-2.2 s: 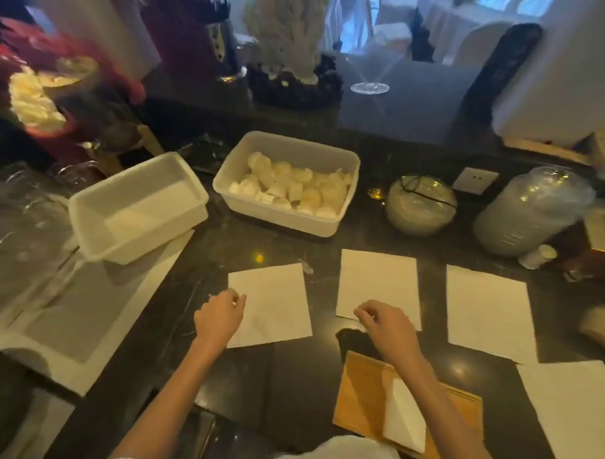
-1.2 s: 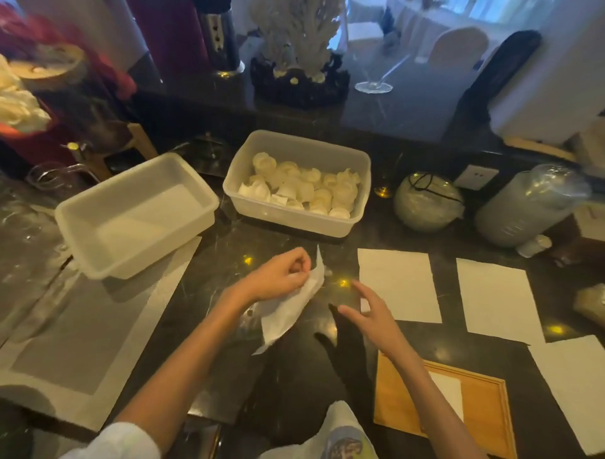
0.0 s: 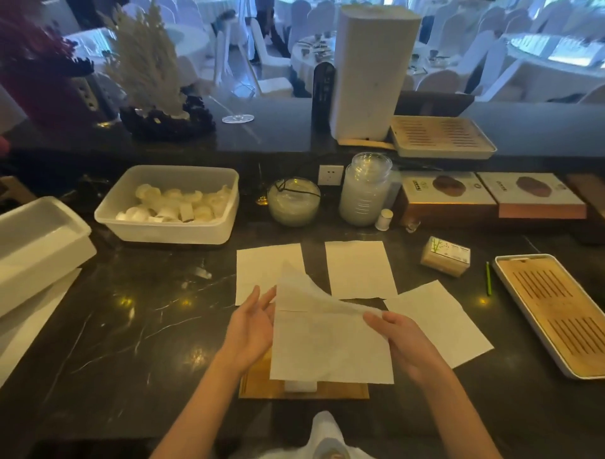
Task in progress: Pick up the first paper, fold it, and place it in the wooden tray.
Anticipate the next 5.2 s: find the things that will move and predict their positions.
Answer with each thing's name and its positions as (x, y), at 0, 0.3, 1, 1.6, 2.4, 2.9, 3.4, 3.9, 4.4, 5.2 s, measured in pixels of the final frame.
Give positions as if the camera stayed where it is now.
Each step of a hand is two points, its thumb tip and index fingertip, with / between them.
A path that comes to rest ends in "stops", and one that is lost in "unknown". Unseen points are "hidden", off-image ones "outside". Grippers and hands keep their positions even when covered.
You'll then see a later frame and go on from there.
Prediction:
white paper napkin: (329, 336) (323, 339) (321, 297) (320, 298) (338, 298) (308, 298) (303, 301) (305, 291) (310, 295) (310, 295)
left hand: (269, 290)/(291, 292) (286, 314)/(287, 304) (262, 295)/(278, 287) (257, 279)/(273, 282) (307, 298)/(316, 268) (298, 273)/(304, 272) (289, 273)/(298, 273) (282, 265)/(297, 259) (283, 268)/(295, 250) (288, 272)/(291, 260)
right hand: (364, 315)/(360, 318) (352, 307)/(350, 308) (369, 302)/(361, 296) (370, 275)/(361, 269) (323, 275)/(307, 254) (338, 264)/(331, 271) (328, 273)/(323, 277) (328, 266)/(325, 259) (329, 254)/(327, 248) (342, 247)/(330, 243)

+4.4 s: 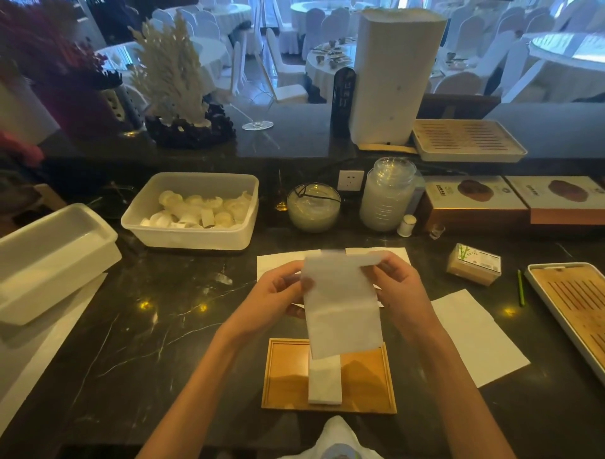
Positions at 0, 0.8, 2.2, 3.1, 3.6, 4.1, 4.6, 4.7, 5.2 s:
white paper napkin: (341, 305) (340, 305) (343, 305) (335, 322) (327, 355) (327, 375) stops
left hand: (312, 276)/(325, 258) (317, 280)/(319, 268) (317, 289)/(322, 277) (325, 310)/(323, 305) (314, 350)/(311, 350) (314, 374)/(309, 372) (305, 366)/(302, 360) (313, 370)/(307, 360) (325, 383)/(321, 360)
right hand: (360, 262)/(359, 255) (374, 255)/(361, 251) (361, 294)/(356, 289) (352, 297)/(364, 273) (340, 347)/(341, 339) (338, 368)/(341, 361) (345, 360)/(344, 355) (346, 356)/(332, 358) (346, 352)/(326, 353)

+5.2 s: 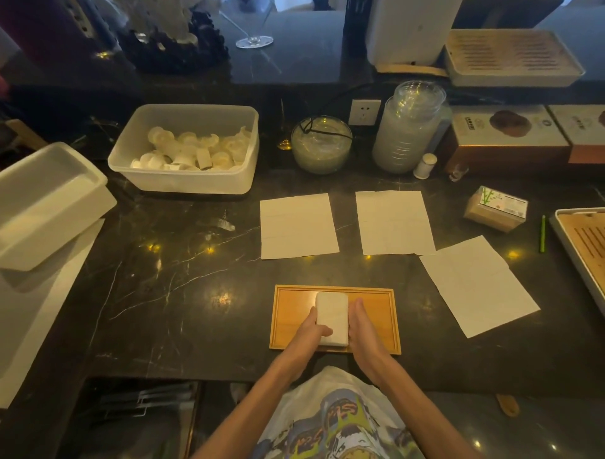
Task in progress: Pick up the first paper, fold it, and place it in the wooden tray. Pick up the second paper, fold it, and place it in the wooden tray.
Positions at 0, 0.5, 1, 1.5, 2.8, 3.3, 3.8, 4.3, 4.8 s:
white paper napkin: (299, 226) (299, 226) (290, 219) (298, 235) (360, 251) (365, 282) (356, 280) (393, 309) (358, 285)
left hand: (332, 328)/(328, 306) (262, 237)/(259, 246) (268, 231)/(271, 235) (302, 234)/(305, 226) (295, 241)/(315, 235) (295, 239)/(310, 247) (293, 240)/(306, 241) (360, 277)/(371, 257) (341, 245)/(347, 240)
right hand: (355, 300)/(334, 301) (342, 238)/(339, 246) (329, 235)/(330, 244) (338, 273)/(339, 277) (406, 245)/(399, 239) (416, 249)/(411, 249) (418, 240)/(402, 246) (356, 262)/(338, 225) (375, 257)/(371, 256)

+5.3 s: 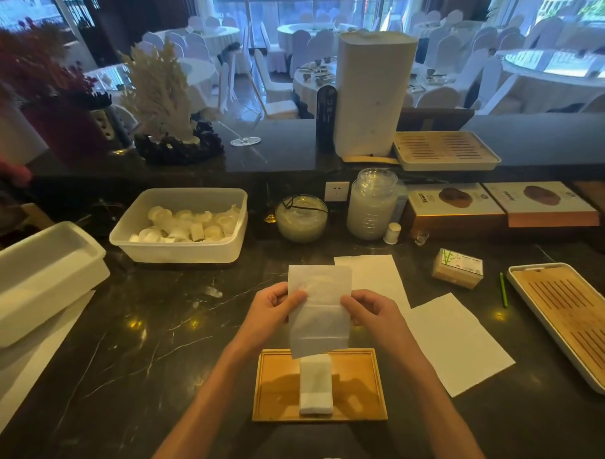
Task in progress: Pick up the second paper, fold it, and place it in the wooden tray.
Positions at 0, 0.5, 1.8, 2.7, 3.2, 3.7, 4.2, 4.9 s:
white paper napkin: (320, 309) (319, 305) (336, 304) (342, 306) (334, 312) (319, 321) (317, 366) (315, 381)
left hand: (303, 290)/(309, 282) (304, 286)/(307, 273) (318, 291)/(317, 272) (311, 280)/(322, 278) (318, 308)/(315, 291) (309, 308)/(313, 307) (306, 358)/(303, 359) (298, 371)/(293, 377)
right hand: (344, 297)/(340, 297) (342, 294)/(339, 289) (351, 295)/(350, 285) (367, 296)/(353, 303) (350, 295)/(358, 272) (336, 311)/(335, 306) (332, 356)/(332, 352) (335, 371)/(334, 366)

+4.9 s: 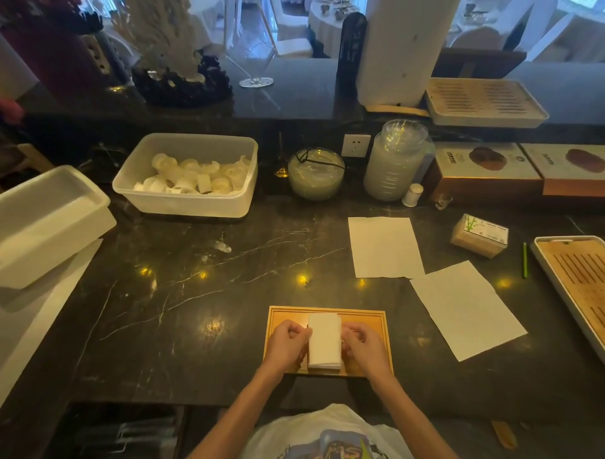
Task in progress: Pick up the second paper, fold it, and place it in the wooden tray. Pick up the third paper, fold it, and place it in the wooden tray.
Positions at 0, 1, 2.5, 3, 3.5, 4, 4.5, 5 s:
white paper napkin: (385, 247) (385, 247) (400, 224) (409, 257) (404, 277) (408, 273) (406, 270) (404, 259)
left hand: (308, 329)/(303, 334) (308, 300)/(311, 304) (372, 220)/(372, 230) (374, 240)/(366, 220) (367, 250)/(365, 238) (360, 255)/(364, 227) (355, 239)/(366, 230) (340, 228)/(352, 228)
right hand: (345, 331)/(344, 326) (363, 313)/(361, 314) (410, 198)/(412, 191) (453, 242)/(451, 233) (453, 263)/(452, 257) (456, 262)/(454, 244) (459, 250)/(459, 254) (463, 237)/(460, 241)

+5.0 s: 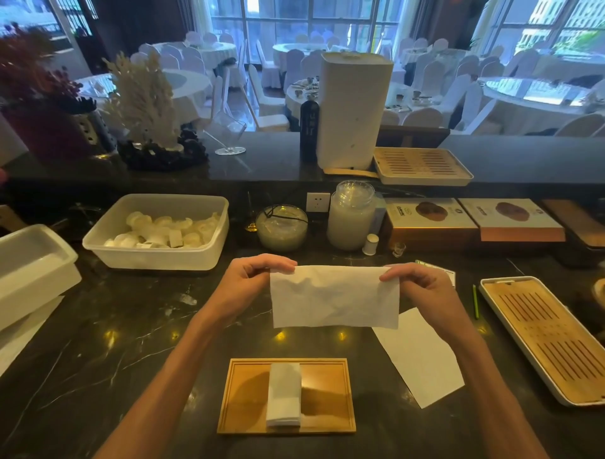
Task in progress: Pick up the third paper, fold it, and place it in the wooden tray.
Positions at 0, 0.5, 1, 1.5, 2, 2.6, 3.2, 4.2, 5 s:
white paper napkin: (335, 296) (336, 298) (325, 295) (323, 287) (325, 280) (334, 285) (336, 292) stops
left hand: (282, 272)/(292, 271) (290, 280)/(304, 264) (314, 269)/(319, 268) (304, 264)/(312, 261) (304, 267)/(310, 256) (306, 248)/(322, 251) (310, 264)/(321, 265) (315, 281)/(315, 261) (305, 271)/(315, 270)
right hand: (389, 277)/(381, 278) (349, 270)/(340, 267) (361, 248)/(344, 267) (342, 278)/(340, 276) (344, 267)/(341, 263) (357, 255)/(356, 244) (362, 252)/(357, 241) (344, 277)/(350, 264) (355, 282)/(353, 281)

